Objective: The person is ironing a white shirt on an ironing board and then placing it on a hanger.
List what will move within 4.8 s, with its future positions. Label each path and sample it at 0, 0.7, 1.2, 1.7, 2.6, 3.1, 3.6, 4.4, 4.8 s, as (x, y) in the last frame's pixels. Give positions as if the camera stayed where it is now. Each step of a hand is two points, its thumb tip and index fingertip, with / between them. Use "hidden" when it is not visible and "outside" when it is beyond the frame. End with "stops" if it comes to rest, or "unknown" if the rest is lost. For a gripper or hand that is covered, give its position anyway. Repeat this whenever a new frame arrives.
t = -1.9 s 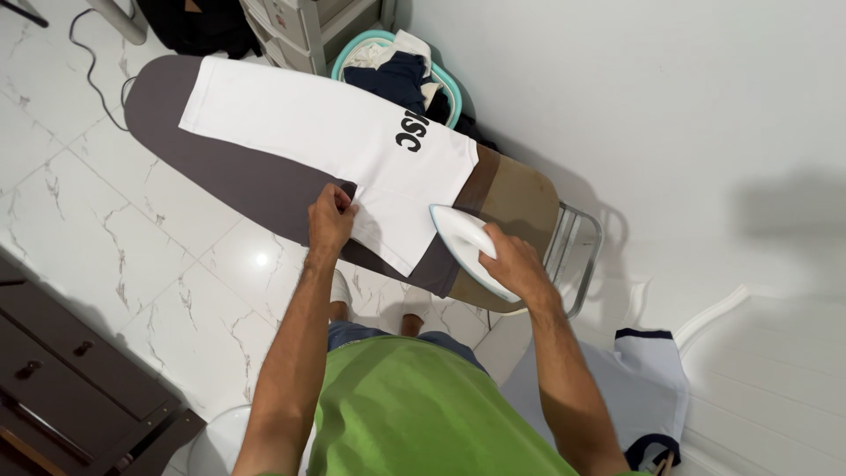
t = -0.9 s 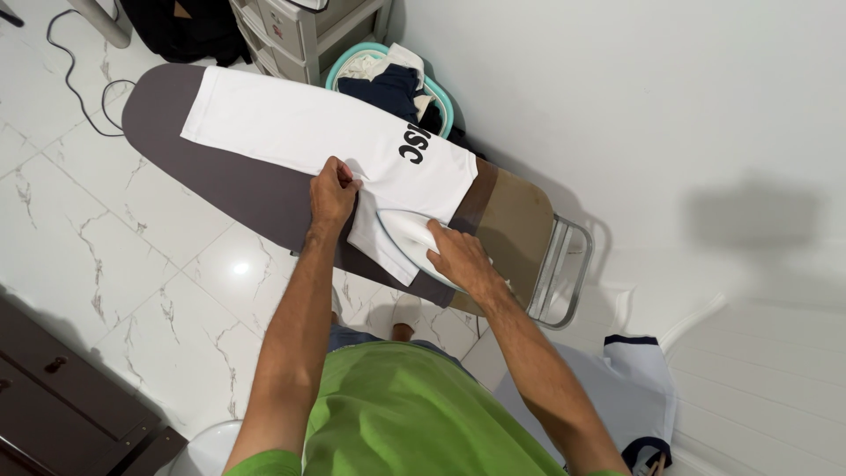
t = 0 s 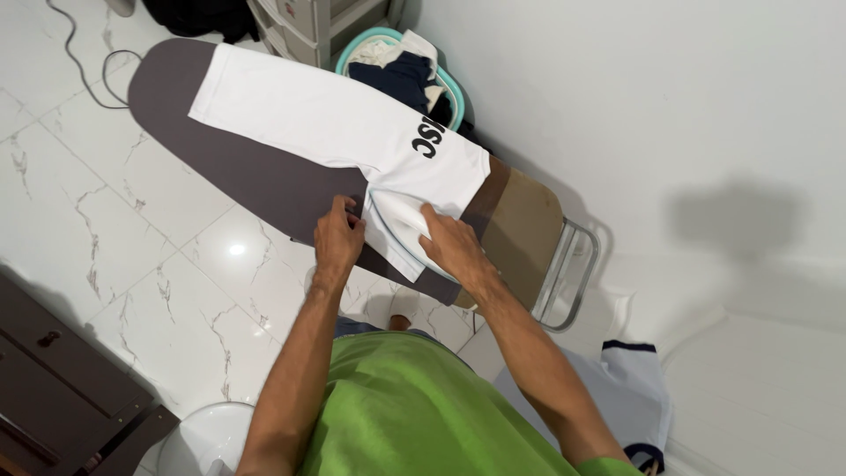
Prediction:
white clothes iron: (411, 229) (422, 237) (417, 240) (417, 243) (423, 250) (418, 248) (420, 263) (421, 247) (424, 259)
white T-shirt with black lettering: (357, 132) (366, 132) (369, 133) (371, 128) (385, 129) (380, 124) (392, 128) (395, 122) (397, 121)
left hand: (361, 220)/(352, 203) (371, 221)/(362, 220) (369, 218)/(360, 213) (382, 176)/(374, 175) (380, 187)/(374, 186) (376, 226)/(368, 223) (398, 174)/(393, 170) (404, 168)/(396, 168) (405, 165)/(397, 166)
right hand: (423, 238)/(426, 212) (431, 239)/(436, 217) (426, 243)/(431, 218) (422, 250)/(431, 231) (434, 262)/(442, 241) (429, 257)/(435, 232) (428, 277)/(438, 253) (429, 250)/(443, 226) (432, 275)/(443, 251)

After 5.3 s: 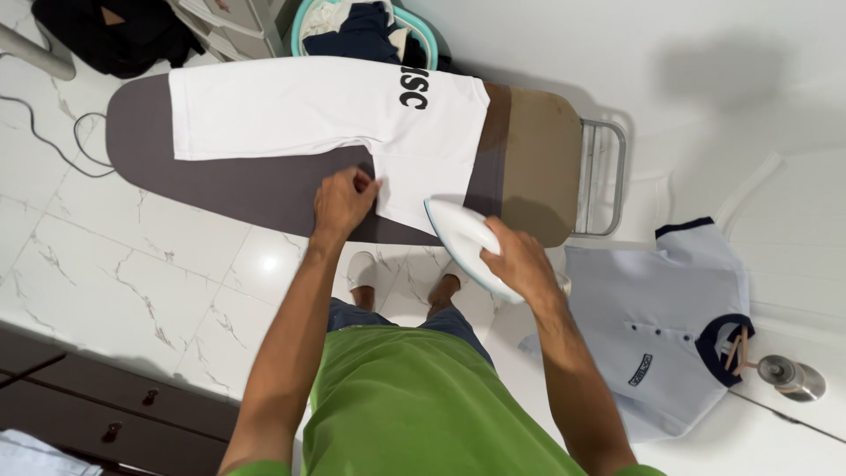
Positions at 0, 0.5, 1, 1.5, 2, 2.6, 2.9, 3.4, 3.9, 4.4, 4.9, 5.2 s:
white clothes iron: (472, 247) (408, 204) (418, 216) (493, 231) (444, 212) (481, 218) (440, 203) (477, 214) (432, 197) (483, 199) (517, 201) (617, 221)
left hand: (380, 180)/(366, 183) (372, 205)/(365, 202) (376, 209)/(367, 198) (380, 212)/(369, 200) (378, 210)/(369, 195) (369, 152)/(363, 163) (366, 152)/(361, 163) (363, 153)/(358, 163) (368, 154)/(360, 166) (368, 153)/(361, 167) (370, 156)/(361, 169) (373, 159)/(363, 172)
right hand: (482, 255)/(481, 229) (421, 214)/(426, 189) (425, 226)/(437, 204) (502, 234)/(512, 213) (455, 218)/(462, 194) (488, 219)/(503, 197) (449, 213)/(459, 187) (483, 216)/(501, 192) (439, 207)/(457, 183) (486, 201)/(507, 183) (524, 200)/(543, 186) (622, 220)/(637, 211)

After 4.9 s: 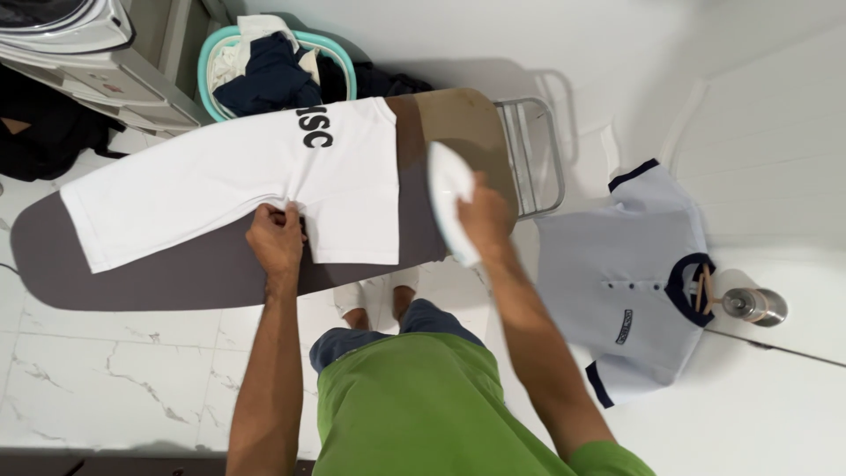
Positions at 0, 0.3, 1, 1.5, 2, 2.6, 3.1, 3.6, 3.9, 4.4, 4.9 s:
white clothes iron: (453, 201) (558, 192) (531, 177) stops
white T-shirt with black lettering: (251, 175) (256, 174) (258, 183) (264, 185) (261, 189) (260, 202) (273, 205) (284, 200) (271, 203) (265, 207) (253, 216)
left hand: (293, 201)/(289, 216) (298, 203)/(293, 218) (195, 288)/(188, 294) (96, 268)/(65, 274) (98, 279)/(68, 270) (101, 292)/(80, 280) (135, 292)/(118, 295) (102, 196)/(69, 187) (88, 217)/(36, 210) (119, 262)/(63, 263) (323, 272)/(307, 256)
right hand: (460, 199)/(475, 179) (562, 190)/(575, 176) (531, 168)/(540, 154) (397, 232)/(405, 237) (420, 249)/(422, 253) (420, 250)/(424, 257) (424, 256)/(437, 254) (410, 154)/(417, 161) (407, 174)/(417, 179) (444, 270)/(447, 263) (539, 182)/(555, 168)

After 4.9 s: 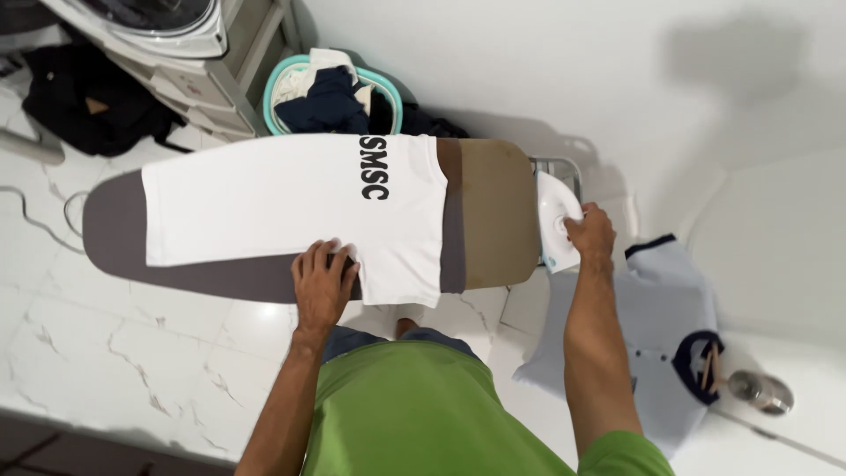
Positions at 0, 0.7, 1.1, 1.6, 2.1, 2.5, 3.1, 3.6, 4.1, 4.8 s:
white clothes iron: (559, 221) (472, 234) (444, 234) (467, 245) (367, 227) (271, 235) (226, 241) (256, 235) (265, 220) (232, 188)
white T-shirt with black lettering: (304, 205) (304, 205) (304, 205) (304, 205) (304, 205) (311, 211) (305, 203) (309, 209) (326, 201) (325, 199)
left hand: (353, 266)/(341, 248) (281, 253)/(263, 244) (272, 247)/(253, 236) (262, 245)/(245, 235) (161, 251)/(128, 247) (169, 256)/(160, 259) (171, 261)/(167, 269) (159, 188)/(138, 183) (175, 158)/(175, 167) (166, 155)/(164, 165)
right hand: (564, 221)/(580, 211) (483, 238)/(490, 214) (453, 236)/(458, 215) (472, 246)/(479, 222) (387, 230)/(384, 204) (285, 237)/(270, 213) (242, 244)/(222, 221) (274, 243)/(262, 217) (287, 235)/(278, 203) (245, 202)/(246, 167)

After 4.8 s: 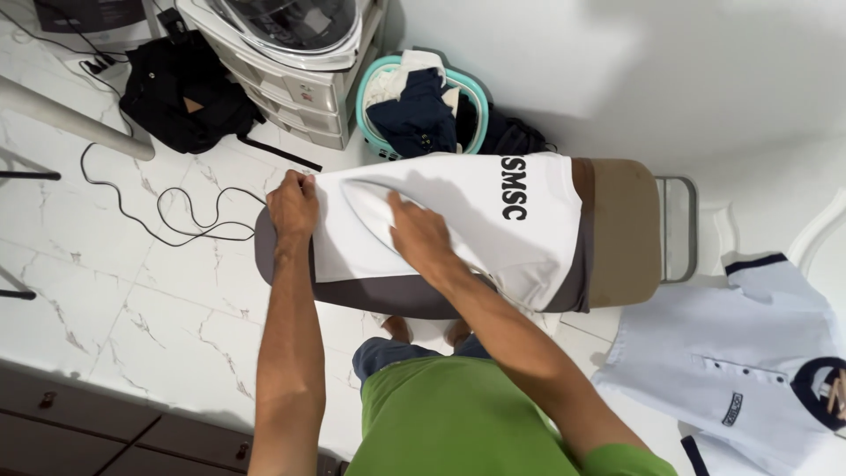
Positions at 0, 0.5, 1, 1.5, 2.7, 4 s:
white clothes iron: (383, 217) (396, 214) (422, 232) (420, 230) (672, 309) (686, 239)
white T-shirt with black lettering: (447, 222) (444, 223) (444, 228) (441, 221) (438, 214) (435, 209)
left hand: (311, 175)/(306, 183) (307, 174)/(303, 183) (325, 178)/(316, 188) (311, 166)/(304, 173) (316, 232)/(306, 224) (583, 203)/(579, 199)
right hand: (396, 231)/(398, 197) (407, 229)/(412, 195) (431, 250)/(438, 218) (422, 249)/(430, 220) (686, 316)/(698, 306) (696, 232)/(701, 224)

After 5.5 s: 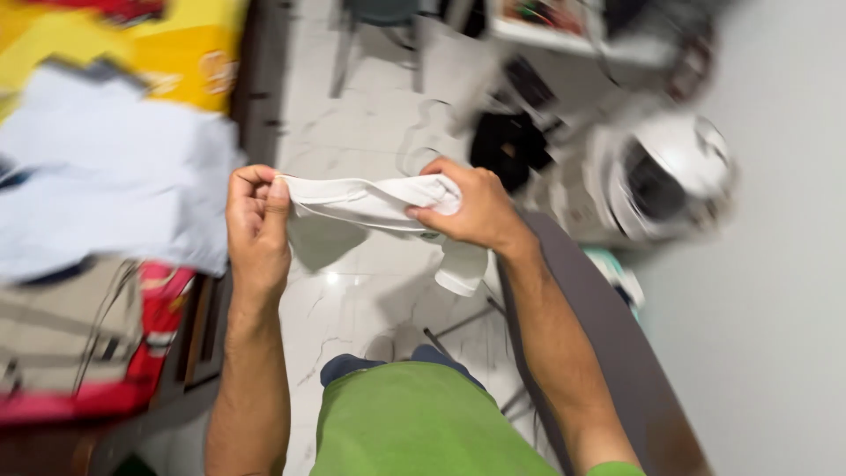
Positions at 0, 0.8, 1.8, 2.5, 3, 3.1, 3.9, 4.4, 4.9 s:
white T-shirt with black lettering: (377, 214) (192, 284) (190, 244) (212, 194) (208, 217) (207, 228) (175, 170) (185, 223) (178, 214)
black plastic hanger: (108, 324) (108, 324) (149, 339) (230, 213) (220, 188) (206, 186) (169, 151) (240, 170) (234, 191)
left hand: (280, 181)/(278, 176) (119, 303)/(119, 302) (164, 349)/(166, 356) (39, 303)/(35, 283) (37, 226)/outside (73, 230)/(37, 250) (137, 174)/(88, 159) (47, 210)/(37, 203) (42, 215)/(29, 214)
right hand: (415, 212)/(421, 179) (208, 212)/(148, 214) (184, 222)/(138, 213) (217, 170)/(145, 154) (136, 168)/(148, 162) (112, 158)/(123, 153) (105, 131)/(113, 128) (185, 150)/(194, 149) (185, 169)/(180, 165)

